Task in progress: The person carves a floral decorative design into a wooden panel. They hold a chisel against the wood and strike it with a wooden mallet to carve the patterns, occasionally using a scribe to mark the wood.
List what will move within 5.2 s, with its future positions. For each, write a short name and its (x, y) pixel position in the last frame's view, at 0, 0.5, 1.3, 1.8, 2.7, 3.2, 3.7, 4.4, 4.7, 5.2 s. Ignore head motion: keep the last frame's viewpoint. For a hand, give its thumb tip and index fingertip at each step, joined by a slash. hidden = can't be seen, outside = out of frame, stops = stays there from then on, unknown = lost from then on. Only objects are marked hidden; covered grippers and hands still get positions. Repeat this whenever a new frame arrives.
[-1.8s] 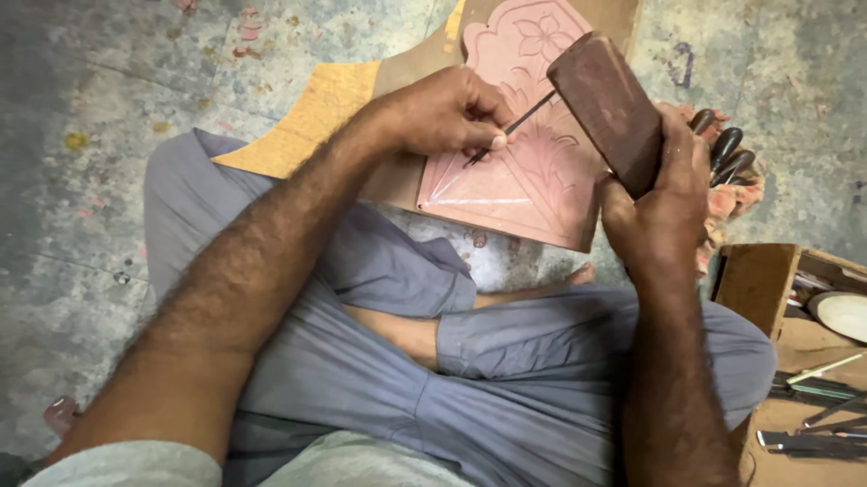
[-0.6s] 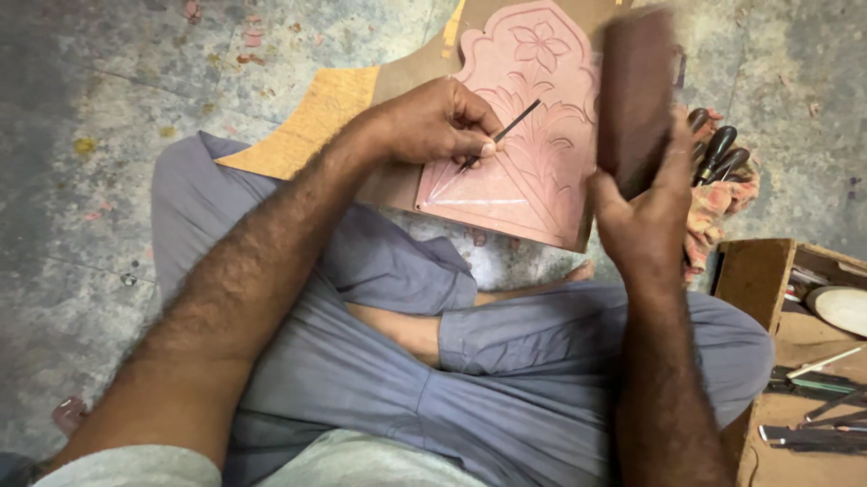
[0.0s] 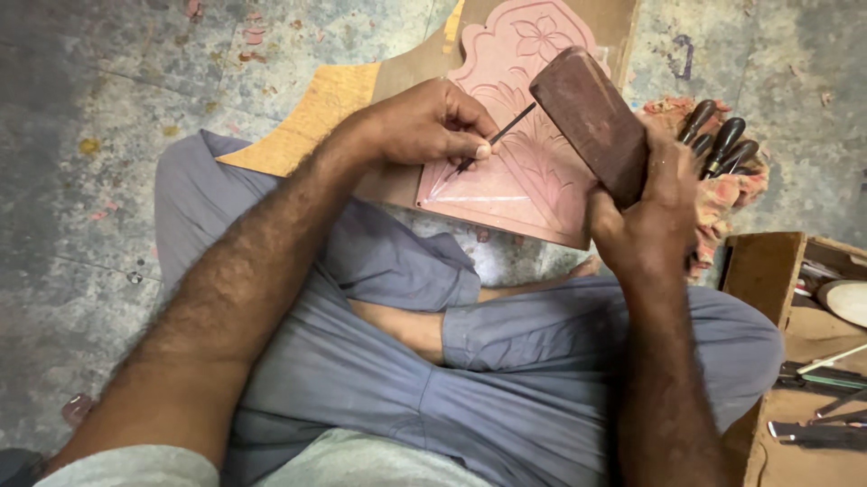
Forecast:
thin metal chisel: (497, 137) (506, 123) (510, 132) (505, 133) (500, 149) (492, 137) (493, 146) (487, 153) (479, 158) (322, 36)
dark wooden block mallet: (593, 124) (625, 112) (596, 108) (604, 105) (627, 103) (641, 109) (609, 107) (577, 120) (556, 136) (598, 142)
left hand: (486, 153)/(494, 152) (498, 148)/(508, 135) (492, 156)/(504, 145) (490, 159)/(501, 152) (486, 170)/(498, 164) (482, 160)/(491, 153) (480, 170)/(490, 163) (474, 175)/(485, 167) (469, 179)/(475, 174) (337, 34)/(338, 32)
right hand: (603, 188)/(648, 118) (599, 181)/(648, 127) (592, 171)/(653, 105) (586, 170)/(643, 102) (588, 186)/(639, 114) (592, 177)/(648, 125) (574, 180)/(620, 121) (567, 176)/(618, 106) (552, 195)/(592, 125) (574, 195)/(602, 156)

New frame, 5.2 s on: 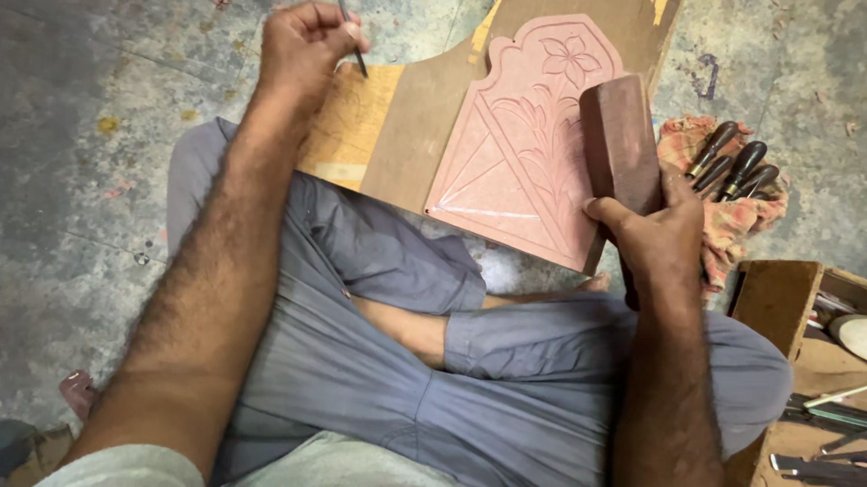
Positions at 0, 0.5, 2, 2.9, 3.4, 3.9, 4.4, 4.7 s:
thin metal chisel: (351, 32) (387, 60) (520, 116) (509, 129) (514, 125) (510, 126) (501, 143) (497, 148)
dark wooden block mallet: (622, 152) (662, 106) (671, 69) (593, 91) (655, 83) (660, 84) (614, 101) (588, 124)
pink carved panel on backing board: (534, 143) (536, 106) (531, 118) stops
left hand: (366, 31)/(367, 29) (395, 54)/(396, 52) (505, 143)/(518, 133) (496, 154)/(506, 148) (497, 152)/(507, 145) (495, 154)/(505, 149) (489, 164)/(499, 158) (487, 162)/(497, 158)
right hand: (595, 204)/(624, 166) (625, 164)/(661, 118) (616, 130)/(675, 62) (592, 152)/(645, 76) (603, 151)/(664, 83) (602, 139)/(664, 81) (598, 164)/(648, 94) (579, 183)/(623, 115)

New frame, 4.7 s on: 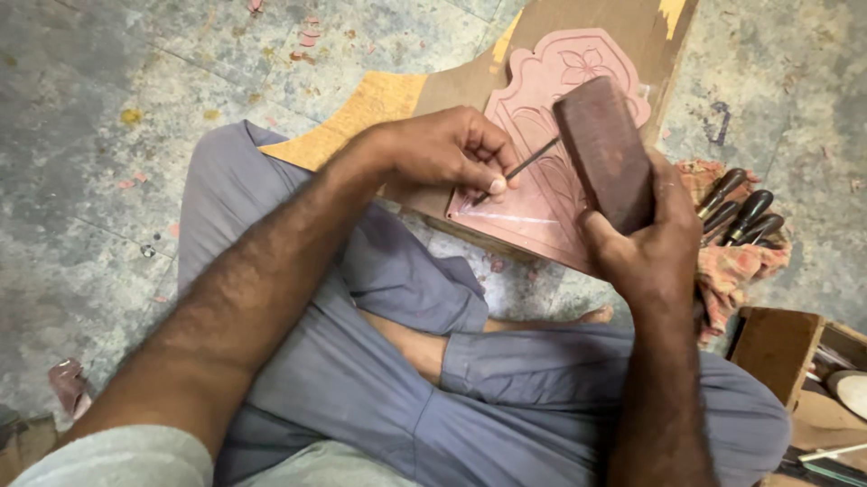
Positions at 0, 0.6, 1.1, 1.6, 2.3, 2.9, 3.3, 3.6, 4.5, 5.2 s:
dark wooden block mallet: (606, 154) (659, 132) (602, 147) (682, 117) (598, 148) (595, 153) (645, 129) (654, 135) (634, 130) (644, 134)
right hand: (594, 210)/(640, 148) (610, 191)/(672, 138) (594, 201)/(656, 140) (613, 184)/(687, 132) (589, 201)/(648, 145) (586, 207)/(642, 142) (592, 197)/(655, 142) stops

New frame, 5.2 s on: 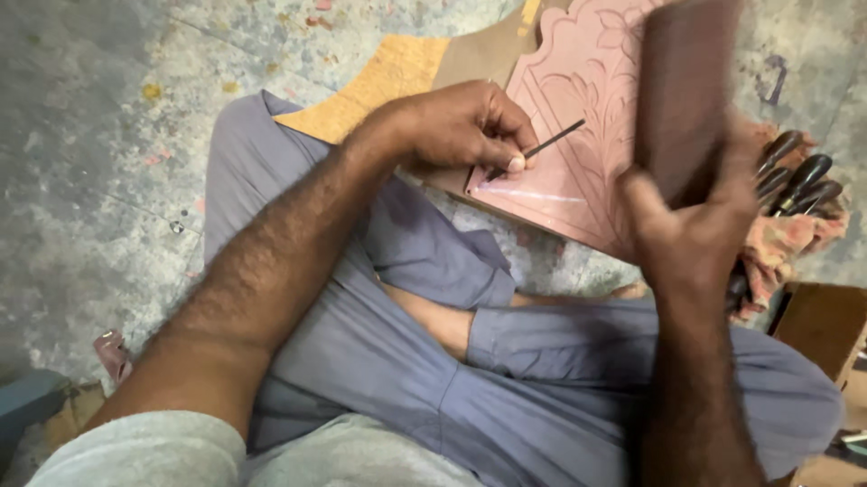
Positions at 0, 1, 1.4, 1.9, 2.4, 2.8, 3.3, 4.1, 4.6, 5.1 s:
thin metal chisel: (535, 149) (532, 147) (546, 135) (539, 143) (539, 144) (531, 151) (523, 156) (525, 130) (522, 144) (501, 137)
dark wooden block mallet: (683, 103) (636, 133) (658, 114) (633, 118) (640, 107) (629, 121) (608, 128) (641, 112) (641, 102) (686, 117)
left hand: (517, 169)/(529, 167) (518, 162)/(528, 161) (531, 164)/(537, 155) (526, 169)/(536, 162) (521, 171)/(530, 167) (515, 174)/(526, 170) (510, 179)/(523, 176) (514, 157)/(519, 152) (506, 172)/(512, 165) (502, 157)/(502, 147)
right hand: (620, 180)/(690, 116) (612, 192)/(670, 130) (622, 178)/(689, 122) (618, 182)/(687, 119) (612, 183)/(679, 115) (609, 182)/(672, 121) (604, 187)/(670, 119) (617, 177)/(679, 115) (609, 172)/(670, 105) (649, 176)/(703, 118)

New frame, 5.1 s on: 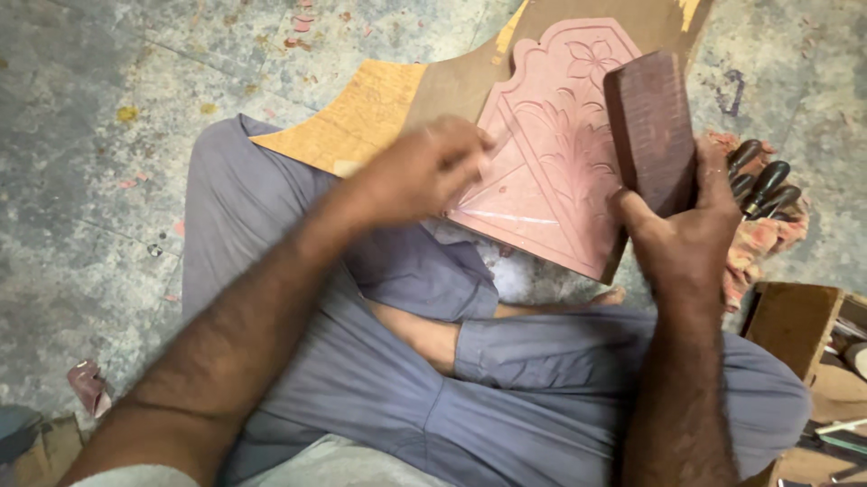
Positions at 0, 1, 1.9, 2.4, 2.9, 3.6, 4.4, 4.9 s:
thin metal chisel: (481, 157) (386, 81) (386, 232) (513, 199) (527, 191) (540, 157) (555, 114) (587, 68)
dark wooden block mallet: (653, 135) (666, 145) (646, 60) (648, 64) (642, 38) (777, 2) (846, 81) (743, 71)
pink carved panel on backing board: (557, 150) (569, 132) (557, 120) (552, 107) (541, 102) (553, 94) (531, 98) (531, 98)
left hand: (483, 176)/(482, 166) (387, 88)/(382, 103) (390, 232)/(395, 244) (504, 210)/(505, 184) (517, 203)/(516, 176) (510, 221)/(516, 190) (556, 124)/(543, 132) (577, 92)/(588, 81)
right hand: (622, 191)/(668, 136) (633, 181)/(679, 158) (624, 112)/(667, 67) (623, 118)/(676, 102) (614, 95)/(677, 64) (716, 84)/(793, 57) (768, 143)/outside (702, 127)/(769, 79)

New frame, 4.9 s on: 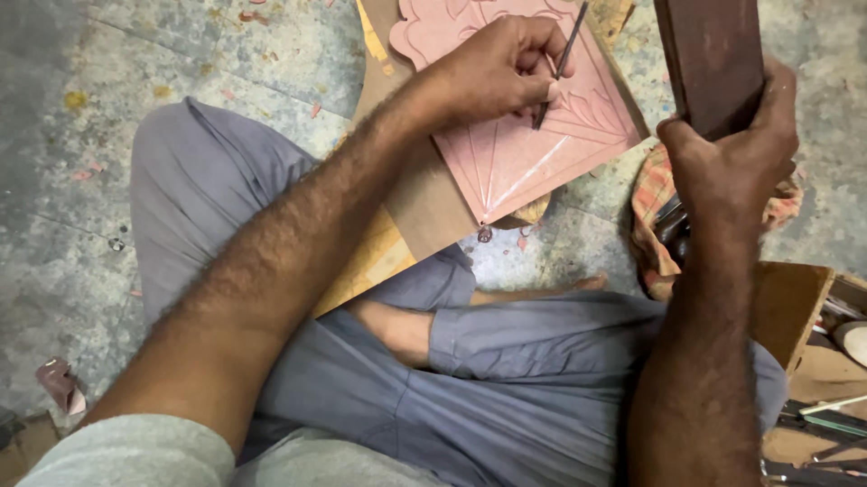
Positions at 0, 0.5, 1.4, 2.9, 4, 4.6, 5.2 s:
thin metal chisel: (561, 65) (564, 66) (564, 78) (538, 82) (551, 87) (548, 88) (543, 93)
dark wooden block mallet: (711, 65) (715, 64) (744, 51) (640, 62) (646, 41) (646, 47) (658, 45)
left hand: (553, 89)/(562, 77) (555, 90)/(566, 79) (553, 106)/(560, 102) (539, 101)/(539, 100) (545, 109)/(546, 110) (544, 108)/(548, 109) (536, 114)/(538, 116)
right hand: (674, 122)/(737, 73) (687, 130)/(742, 61) (682, 109)/(754, 31) (619, 131)/(683, 68) (669, 107)/(729, 22) (666, 109)/(728, 24) (653, 112)/(728, 27)

